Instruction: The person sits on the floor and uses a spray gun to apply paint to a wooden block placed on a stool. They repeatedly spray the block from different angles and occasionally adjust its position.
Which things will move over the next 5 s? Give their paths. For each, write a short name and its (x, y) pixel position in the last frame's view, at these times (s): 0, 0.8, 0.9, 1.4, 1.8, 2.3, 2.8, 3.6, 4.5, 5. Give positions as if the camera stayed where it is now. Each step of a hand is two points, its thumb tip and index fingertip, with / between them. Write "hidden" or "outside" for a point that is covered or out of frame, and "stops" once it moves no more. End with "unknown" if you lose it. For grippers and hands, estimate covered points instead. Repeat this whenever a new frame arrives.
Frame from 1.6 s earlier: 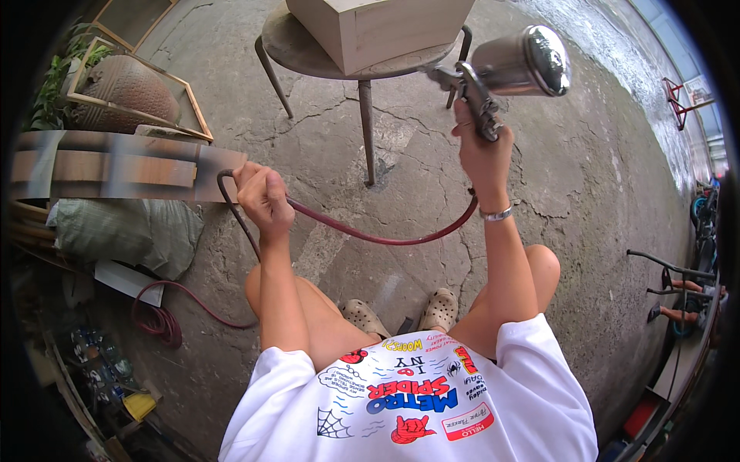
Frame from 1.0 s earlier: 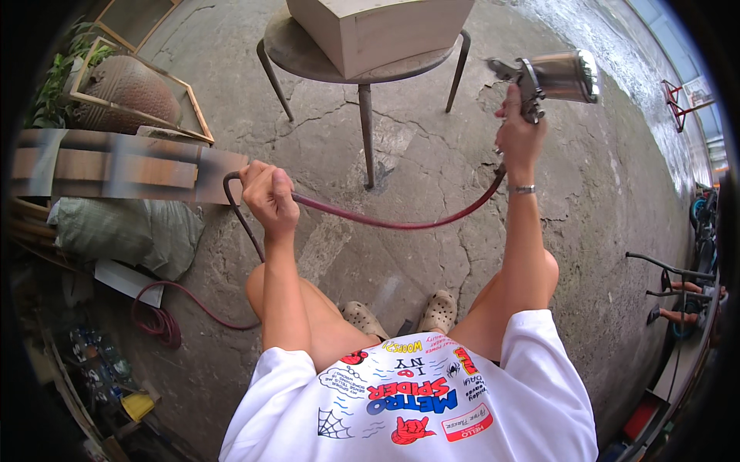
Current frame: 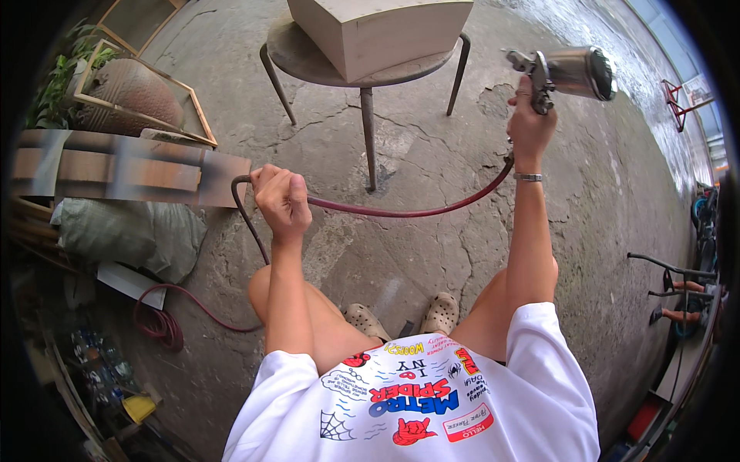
silver spray gun: (557, 75) (454, 92) (474, 70) (587, 55) (542, 35) (470, 44) (555, 29) (562, 152) (581, 173) (566, 147)
red air hose: (387, 214) (347, 264) (351, 256) (392, 204) (379, 235) (343, 259) (379, 219) (389, 228) (445, 256) (406, 214)
pale wooden block: (379, 32) (379, 32) (379, 32) (379, 32) (379, 32) (379, 32) (379, 32) (367, 17) (366, 17) (369, 9)
left hand: (298, 173)/(296, 196) (254, 182)/(270, 201) (255, 181)/(270, 200) (294, 170)/(292, 193) (273, 168)/(282, 193) (245, 180)/(262, 201) (286, 168)/(285, 190) (273, 43)/(291, 36) (317, 77)/(310, 80) (279, 102)/(280, 107)
right hand: (519, 79)/(508, 98) (401, 157)/(408, 155) (411, 135)/(416, 129) (546, 52)/(534, 69) (501, 55)/(495, 79) (412, 95)/(416, 104) (514, 45)/(509, 68) (529, 155)/(514, 165) (547, 179)/(535, 184) (535, 157)/(524, 163)

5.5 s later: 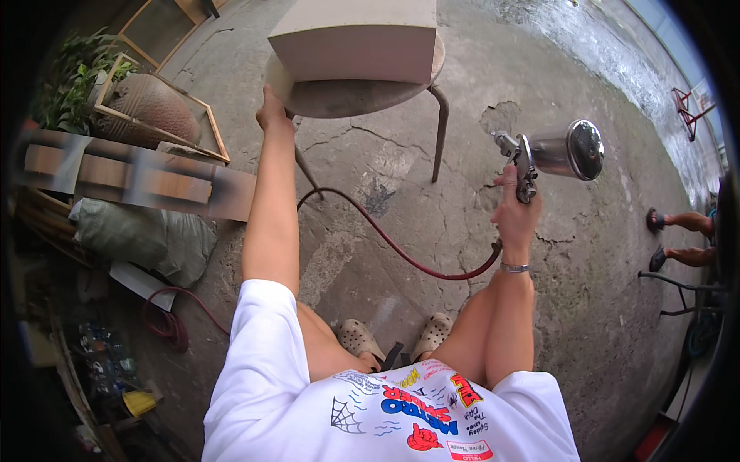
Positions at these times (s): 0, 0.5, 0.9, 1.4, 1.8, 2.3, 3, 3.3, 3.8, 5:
silver spray gun: (545, 156) (539, 154) (529, 148) (493, 149) (494, 149) (502, 146) (505, 145) (511, 144) (506, 144) (505, 146)
red air hose: (383, 234) (371, 249) (369, 237) (329, 224) (370, 261) (381, 256) (377, 253) stops
round metal stool: (356, 95) (334, 107) (346, 94) (342, 101) stops
left hand: (263, 84)/(273, 92) (263, 131)/(282, 132) (295, 123)/(312, 122) (391, 263)/(383, 244) (372, 250)/(360, 233) (376, 253)/(365, 237) (368, 249)/(360, 228) (365, 247)/(355, 228) stops
right hand: (508, 166)/(499, 178) (503, 171)/(496, 183) (489, 161)/(484, 169) (457, 163)/(452, 175) (459, 162)/(452, 178) (465, 168)/(468, 173) (470, 166)/(472, 176) (477, 164)/(478, 175) (476, 164)/(476, 181) (475, 164)/(475, 183)

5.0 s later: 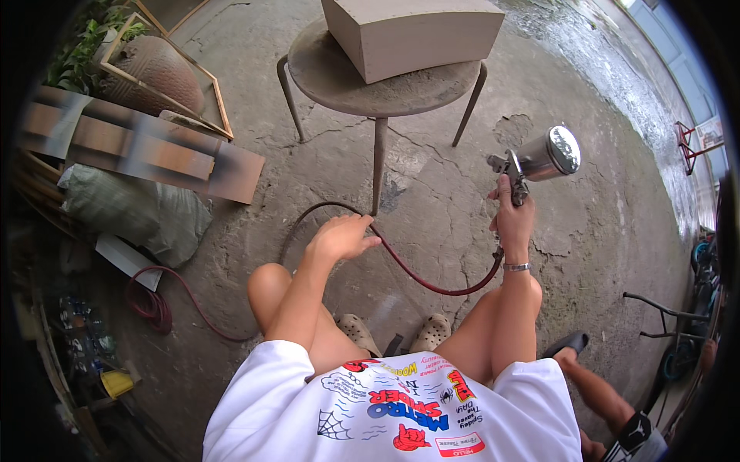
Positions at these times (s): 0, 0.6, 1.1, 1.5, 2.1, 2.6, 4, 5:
right hand: (502, 176)/(498, 194) (499, 176)/(496, 190) (495, 178)/(490, 196) (489, 179)/(487, 195) stops

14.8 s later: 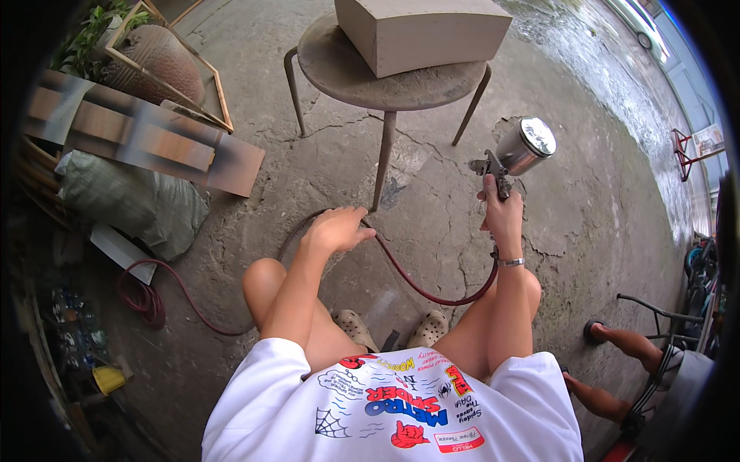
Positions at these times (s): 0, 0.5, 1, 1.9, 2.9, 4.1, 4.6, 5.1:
silver spray gun: (513, 157) (515, 157) (515, 157) (519, 159) (502, 155) (592, 126) (614, 137) (492, 116)
red air hose: (386, 251) (386, 247) (385, 250) (388, 248) (387, 252) (371, 227) (382, 222) (336, 247)
right hand: (488, 174)/(484, 198) (487, 171)/(484, 197) (490, 174)/(488, 196) (490, 173)/(485, 197) (477, 177)/(475, 198) (550, 136)/(535, 134) (575, 140)/(565, 149) (444, 160)/(447, 164)

